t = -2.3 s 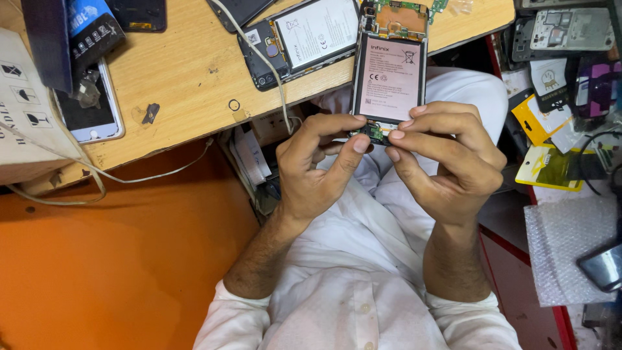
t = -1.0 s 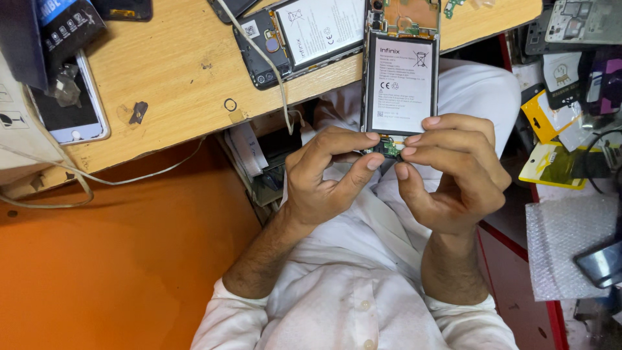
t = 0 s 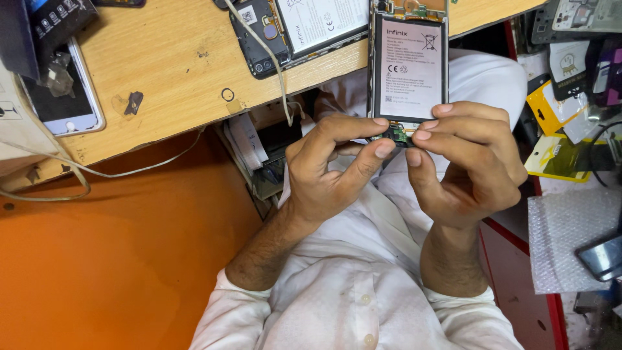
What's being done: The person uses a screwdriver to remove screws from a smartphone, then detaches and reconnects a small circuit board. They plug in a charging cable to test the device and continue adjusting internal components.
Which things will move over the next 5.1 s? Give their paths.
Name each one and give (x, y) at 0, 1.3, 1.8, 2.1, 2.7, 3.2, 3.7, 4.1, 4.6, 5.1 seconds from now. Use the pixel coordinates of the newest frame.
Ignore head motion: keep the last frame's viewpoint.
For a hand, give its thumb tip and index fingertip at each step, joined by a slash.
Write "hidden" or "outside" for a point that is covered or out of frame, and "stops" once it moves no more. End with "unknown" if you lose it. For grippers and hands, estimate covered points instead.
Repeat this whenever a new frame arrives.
opened Infinix smartphone with black screen: (410, 64) (410, 64) (414, 67) (442, 80) (437, 86) (431, 90) (431, 94) (416, 146) (404, 188) (410, 181)
left hand: (388, 146)/(374, 125) (375, 140)/(360, 110) (372, 143)/(335, 83) (382, 168)/(344, 118) (403, 194)/(382, 144) (422, 201)/(395, 155) (431, 208)/(406, 159) (414, 218)/(391, 170) (376, 185)/(368, 172) (386, 191)/(368, 176)
right hand: (405, 138)/(427, 132) (394, 137)/(412, 135) (422, 166)/(492, 121) (431, 185)/(492, 105) (433, 190)/(477, 147) (448, 188)/(475, 139) (466, 190)/(479, 133) (511, 211)/(477, 146) (499, 177)/(477, 125) (462, 158)/(488, 144)

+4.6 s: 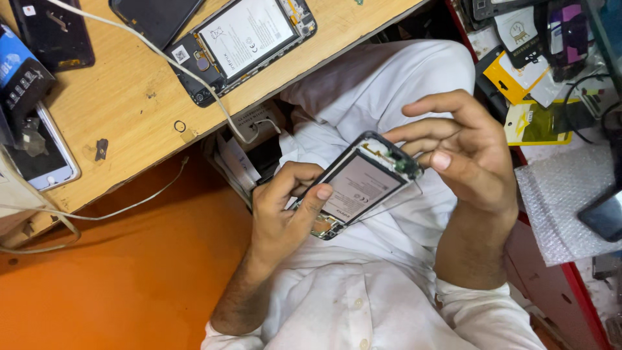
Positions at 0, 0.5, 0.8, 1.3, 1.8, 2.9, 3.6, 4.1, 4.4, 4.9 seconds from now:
opened Infinix smartphone with black screen: (358, 185) (355, 178) (354, 178) (351, 181) (359, 177) (338, 223) (336, 224) (337, 226) (336, 225) (315, 147)
left hand: (330, 187)/(323, 177) (338, 191)/(322, 180) (339, 194)/(321, 182) (339, 200)/(319, 185) (328, 187)/(322, 178) (340, 212)/(336, 198) (342, 216)/(337, 203) (343, 217)/(336, 205) (337, 213)/(328, 185) (318, 130)/(302, 91)
right hand: (433, 159)/(408, 115) (395, 148)/(410, 132) (401, 152)/(419, 139) (401, 150)/(416, 140) (401, 147)/(407, 128) (355, 206)/(352, 198) (354, 209)/(352, 202) (355, 210)/(354, 203) (353, 203)/(355, 195) (349, 102)/(359, 93)

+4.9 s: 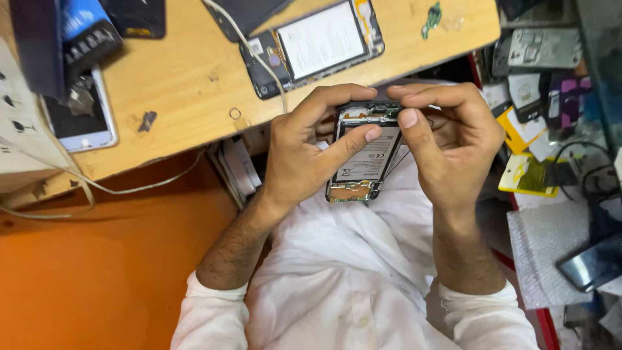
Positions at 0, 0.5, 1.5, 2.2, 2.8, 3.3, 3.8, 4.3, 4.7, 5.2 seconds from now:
opened Infinix smartphone with black screen: (363, 151) (371, 114) (375, 155) (382, 157) (361, 189) (354, 216) (363, 226) (350, 237) (408, 153) (429, 137)
white charging cable: (270, 73) (270, 73) (270, 73) (270, 73) (270, 73) (270, 73) (270, 73) (270, 73) (270, 73) (252, 58)
left hand: (372, 135)/(365, 95) (384, 99)/(374, 54) (384, 119)/(372, 101) (396, 129)/(385, 108) (363, 128)/(353, 118) (367, 135)/(371, 118) (368, 145)/(380, 141) (341, 169)/(350, 168) (296, 144)/(283, 138) (325, 125)/(315, 120)
right hand: (405, 113)/(415, 107) (420, 72)/(431, 64) (412, 134)/(428, 100) (410, 130)/(430, 101) (428, 132)/(439, 116) (376, 175)/(370, 180) (379, 187)/(370, 190) (360, 216)/(353, 205) (374, 191)/(387, 172) (402, 169)/(417, 140)

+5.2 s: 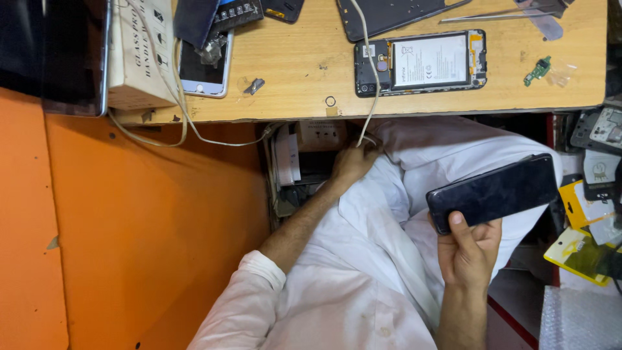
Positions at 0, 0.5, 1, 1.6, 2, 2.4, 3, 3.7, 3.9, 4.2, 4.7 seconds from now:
opened Infinix smartphone with black screen: (492, 192) (525, 186) (539, 188) (516, 186) (521, 186) (551, 195) (556, 200) (591, 238) (589, 252) (557, 257) (514, 256)
white charging cable: (375, 76) hidden (423, 195) (371, 181) (368, 179) (368, 183) (371, 173) outside hidden hidden hidden
left hand: (382, 150)/(373, 142) (429, 235)/(421, 225) (479, 239)/(461, 222) (492, 245)/(474, 227) (491, 239)/(475, 227) (487, 240)/(474, 228) (492, 242)/(471, 230) (455, 253)/(449, 231) (450, 262)/(449, 252) (466, 244)/(468, 216) (464, 260)/(471, 214)
right hand: (455, 213)/(478, 191) (501, 208)/(508, 185) (526, 215)/(520, 196) (521, 216)/(502, 195) (519, 218)/(498, 195) (523, 225)/(517, 208) (524, 229)/(523, 210) (499, 234)/(547, 225) (495, 235)/(532, 231) (482, 244)/(508, 236) (442, 244)/(457, 233)

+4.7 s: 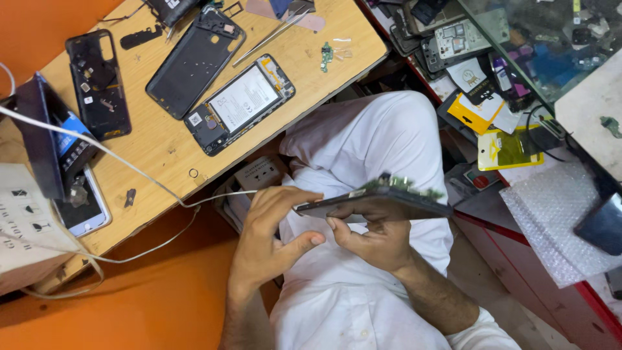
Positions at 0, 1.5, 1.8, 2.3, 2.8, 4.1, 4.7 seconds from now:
opened Infinix smartphone with black screen: (374, 203) (148, 268) (93, 208) (134, 202) (139, 203) (136, 141) (126, 147)
white charging cable: (185, 205) outside outside outside outside outside outside
dark blue rectangular sheet: (39, 136) (39, 136) (39, 136) (39, 136) (39, 136) (55, 139) (61, 138)
left hand: (324, 234)/(312, 195) (83, 276)/(71, 264) (14, 201)/(3, 182) (11, 201)/(68, 166) (8, 192)/(78, 171) (105, 135)/(36, 133) (108, 138)/(47, 134)
right hand: (330, 225)/(333, 211) (189, 295)/(166, 265) (118, 254)/(91, 222) (157, 242)/(133, 213) (165, 241)/(132, 196) (152, 189)/(125, 142) (143, 190)/(118, 148)

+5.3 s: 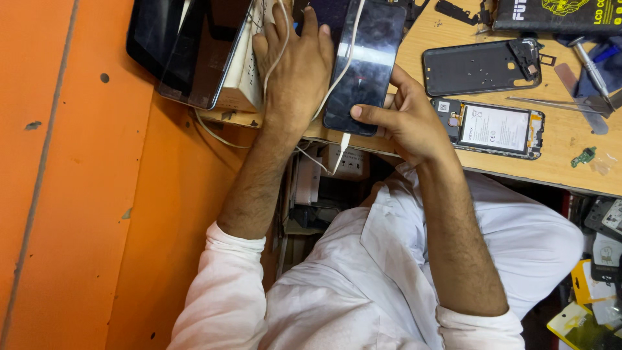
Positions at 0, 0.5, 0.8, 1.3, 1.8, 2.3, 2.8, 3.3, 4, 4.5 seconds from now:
opened Infinix smartphone with black screen: (364, 68) (323, 46) (319, 44) (316, 46) (316, 33) stops
white charging cable: (339, 77) (320, 69) (318, 72) (266, 84) stops
dark blue rectangular sheet: (328, 19) (337, 18) (342, 17) (351, 16) stops
left hand: (328, 30)/(305, 6) (288, 50)/(289, 34) (290, 50)/(291, 44) (291, 51)/(299, 63) (336, 154)/(323, 132) (398, 132)/(410, 121) (407, 102)/(421, 81) (423, 107)/(426, 92) (426, 110)/(429, 106) (422, 107)/(424, 103)
right hand: (354, 111)/(358, 66) (327, 74)/(326, 49) (321, 72)/(336, 42) (319, 75)/(347, 45) (556, 146)/(556, 145) (604, 151)/(587, 149) outside/(615, 140) outside outside (612, 171)/(621, 157)

